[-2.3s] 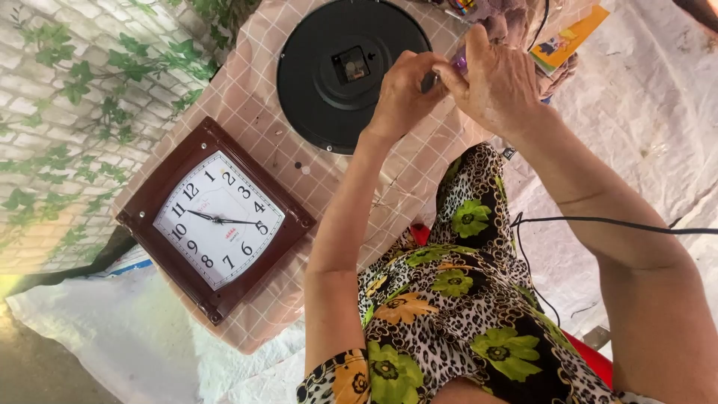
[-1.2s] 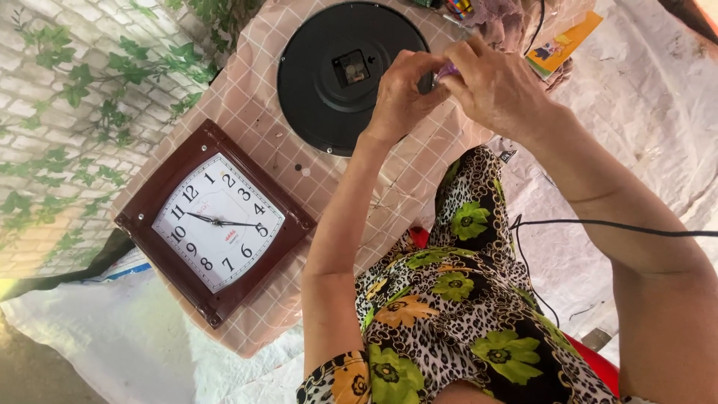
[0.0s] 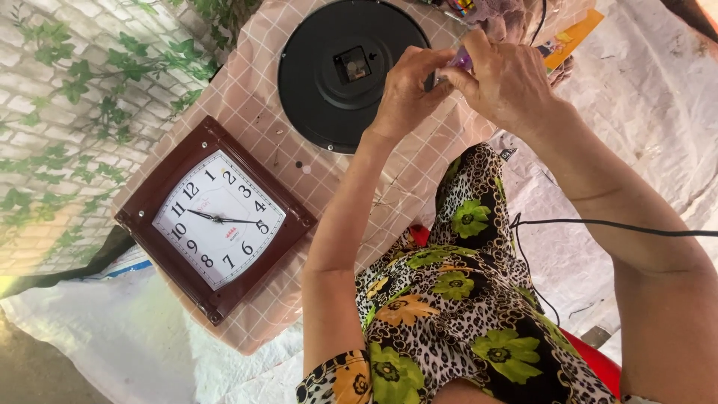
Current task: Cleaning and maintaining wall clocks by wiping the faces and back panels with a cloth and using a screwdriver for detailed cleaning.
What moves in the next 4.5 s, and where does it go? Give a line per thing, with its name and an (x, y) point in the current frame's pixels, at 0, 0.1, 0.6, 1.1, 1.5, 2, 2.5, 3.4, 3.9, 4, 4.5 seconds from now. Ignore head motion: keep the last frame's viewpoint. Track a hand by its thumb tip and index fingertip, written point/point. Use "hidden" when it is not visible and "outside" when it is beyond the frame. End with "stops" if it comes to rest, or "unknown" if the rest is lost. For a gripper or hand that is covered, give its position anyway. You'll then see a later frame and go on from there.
screwdriver with purple handle: (458, 62) (452, 63) (459, 54) (451, 66) (458, 62) (456, 65) (452, 67) (456, 62) (455, 66) (462, 60) (469, 85)
left hand: (456, 80)/(456, 53) (453, 80)/(450, 50) (452, 79)/(453, 45) (454, 82)/(458, 52) (456, 80)/(461, 49) (457, 83)/(463, 52) (457, 82)/(463, 55) (454, 83)/(465, 51) (453, 84)/(459, 56) (452, 86)/(459, 55) (423, 105)/(425, 98)
right hand: (445, 74)/(470, 48) (448, 79)/(452, 36) (445, 62)/(471, 38) (451, 69)/(458, 47) (449, 74)/(467, 44) (453, 69)/(467, 48) (455, 72)/(458, 46) (447, 71)/(466, 52) (452, 72)/(463, 53) (450, 66)/(469, 52) (470, 73)/(492, 68)

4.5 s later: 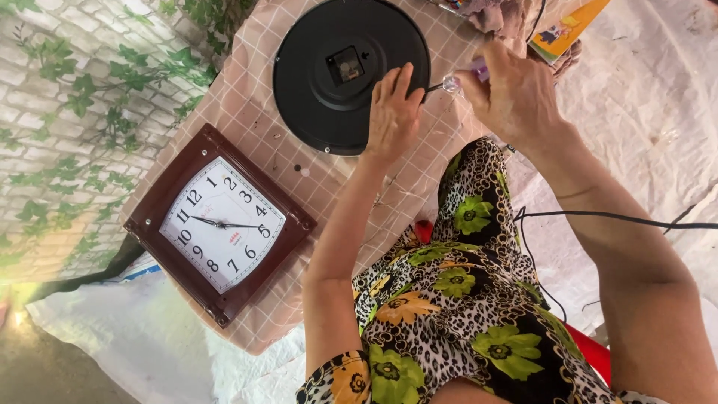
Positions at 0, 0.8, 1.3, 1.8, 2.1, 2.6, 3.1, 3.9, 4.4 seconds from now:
round white wall clock with black back: (351, 74) (350, 75) (351, 75) (348, 75) (346, 77) (345, 76) (345, 72) (341, 73) (337, 69)
screwdriver with purple handle: (458, 81) (484, 100) (494, 103) (463, 67) (444, 54) (450, 43) (441, 39) stops
left hand: (416, 102)/(417, 95) (415, 101)/(417, 90) (418, 102)/(419, 85) (399, 110)/(392, 90) (301, 115)/(282, 103) (295, 124)/(275, 114) (291, 119)/(275, 112) (284, 100)/(266, 101) (296, 105)/(267, 102)
right hand: (458, 69)/(481, 63) (528, 95)/(520, 106) (537, 104)/(522, 118) (499, 77)/(496, 84) (466, 64)/(468, 70) (480, 54)/(478, 59) (458, 53)/(467, 47) (407, 104)/(411, 80) outside

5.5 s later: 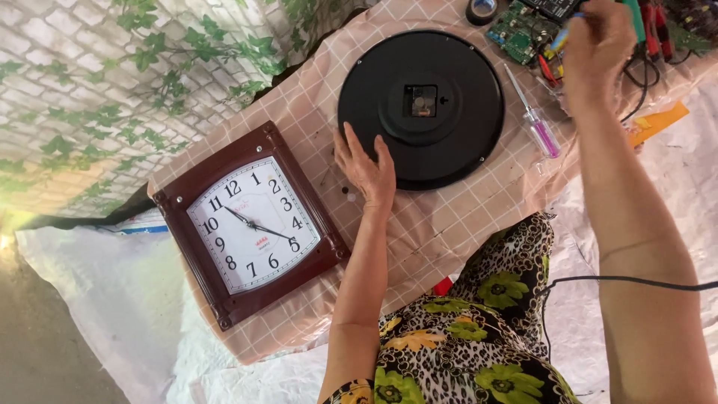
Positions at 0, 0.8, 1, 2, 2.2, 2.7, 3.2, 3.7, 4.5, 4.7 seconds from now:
round white wall clock with black back: (421, 110) (419, 112) (421, 112) (421, 113) (421, 113) (422, 113) (422, 113) (426, 113) (433, 126) (435, 128)
blue and yellow battery: (564, 34) (413, 91) (412, 97) (414, 102) (414, 102) (416, 101) (422, 105) stops
left hand: (375, 137)/(345, 123) (377, 138)/(353, 122) (378, 138)/(354, 122) (378, 139)/(355, 123) (379, 139)/(355, 123) (379, 138)/(357, 123) (380, 139)/(351, 125) (368, 141)/(340, 132) (374, 143)/(355, 133) (376, 146)/(366, 137)
right hand: (578, 28)/(581, 9) (417, 87)/(413, 78) (412, 99)/(407, 93) (412, 113)/(413, 111) (414, 112)/(408, 110) (420, 115)/(413, 110) (448, 116)/(449, 101) (487, 142)/(503, 115) (482, 197)/(478, 152) (473, 199)/(466, 155)

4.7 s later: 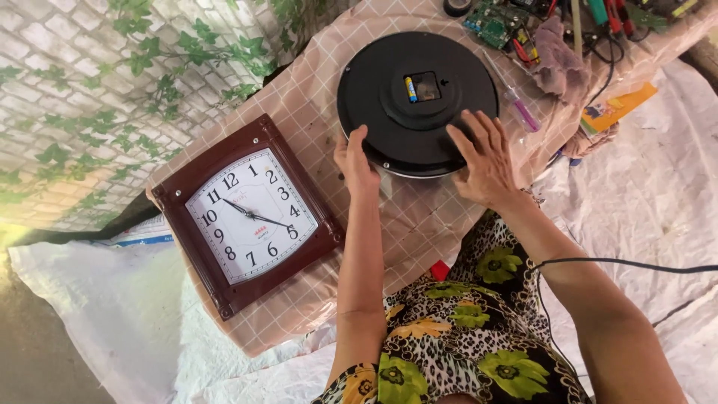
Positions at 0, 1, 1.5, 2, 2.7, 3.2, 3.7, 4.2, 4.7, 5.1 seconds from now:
round white wall clock with black back: (417, 103) (418, 116) (406, 133) (417, 119) (447, 88) (445, 95) (425, 96) (414, 101) stops
left hand: (363, 124)/(354, 118) (330, 123)/(349, 102) (328, 120)/(346, 98) (325, 127)/(346, 104) (348, 120)/(361, 110) (365, 125)/(369, 119) (359, 127)/(353, 132) (356, 127)/(356, 131) (357, 126)/(355, 127) (365, 135)/(356, 125)
right hand: (459, 171)/(448, 125) (448, 146)/(445, 133) (457, 154)/(455, 136) (470, 147)/(475, 123) (501, 118)/(536, 101) (502, 108)/(564, 84) (478, 89)/(478, 74) (457, 85)/(482, 70) (461, 78)/(462, 75) (479, 49)/(468, 66)

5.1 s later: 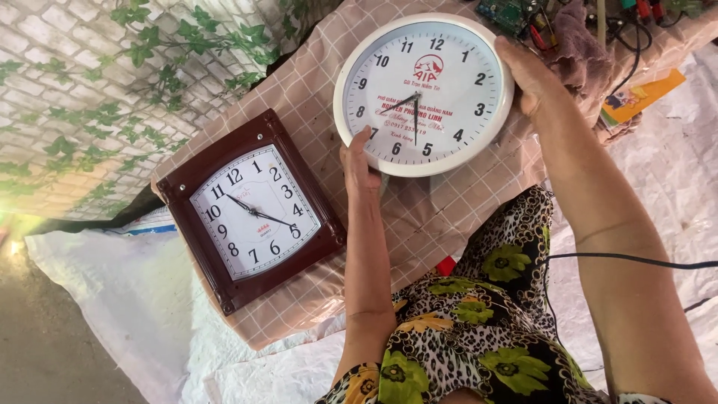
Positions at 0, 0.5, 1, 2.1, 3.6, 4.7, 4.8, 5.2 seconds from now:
round white wall clock with black back: (423, 95) (430, 94) (426, 98) (443, 129) (430, 127) (435, 128) stops
left hand: (372, 131)/(363, 119) (372, 130)/(365, 122) (374, 140)/(365, 139) (374, 162)/(366, 162) (336, 123)/(328, 109) (341, 108)/(333, 111) (340, 107)/(332, 111) (337, 114)/(335, 117)
right hand: (496, 39)/(484, 56) (528, 80)/(456, 60) (496, 82)/(477, 84) (481, 101)/(475, 104) (505, 97)/(493, 105) (507, 109)/(493, 107) (498, 112)/(487, 104) (491, 100)/(483, 99)

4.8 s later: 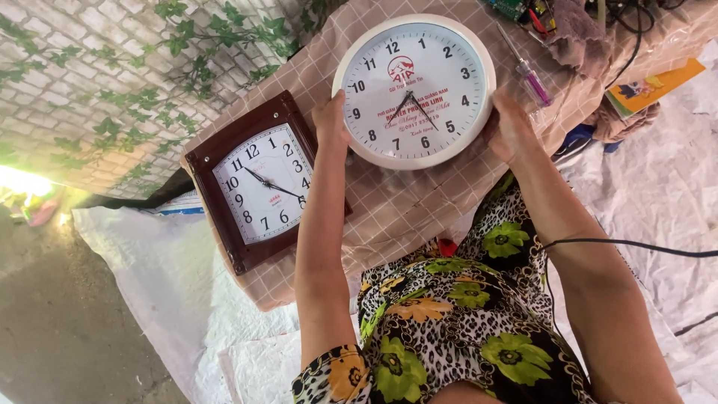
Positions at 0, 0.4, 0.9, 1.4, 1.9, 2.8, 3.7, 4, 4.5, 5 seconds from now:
round white wall clock with black back: (413, 92) (412, 91) (401, 94) (400, 93) (380, 104) (424, 90) stops
square brown wall clock: (267, 182) (267, 182) (267, 182) (267, 182) (267, 178) (268, 181) (352, 112) (391, 90) (399, 82) (398, 85)
left hand: (344, 90)/(339, 95) (340, 96)/(340, 100) (345, 111)/(326, 105) (318, 160)/(299, 140) (234, 218)/(204, 213) (244, 233)/(228, 233) (309, 166)/(292, 155) (340, 137)/(326, 126) (348, 129)/(333, 120) (351, 126)/(331, 121)
right hand: (491, 95)/(483, 88) (486, 83)/(479, 84) (478, 95)/(484, 85) (475, 105)/(480, 95) (463, 104)/(489, 84) (341, 205)/(345, 181) (432, 170)/(435, 139) (481, 140)/(483, 118) (481, 137)/(485, 112) (473, 131)/(477, 109)

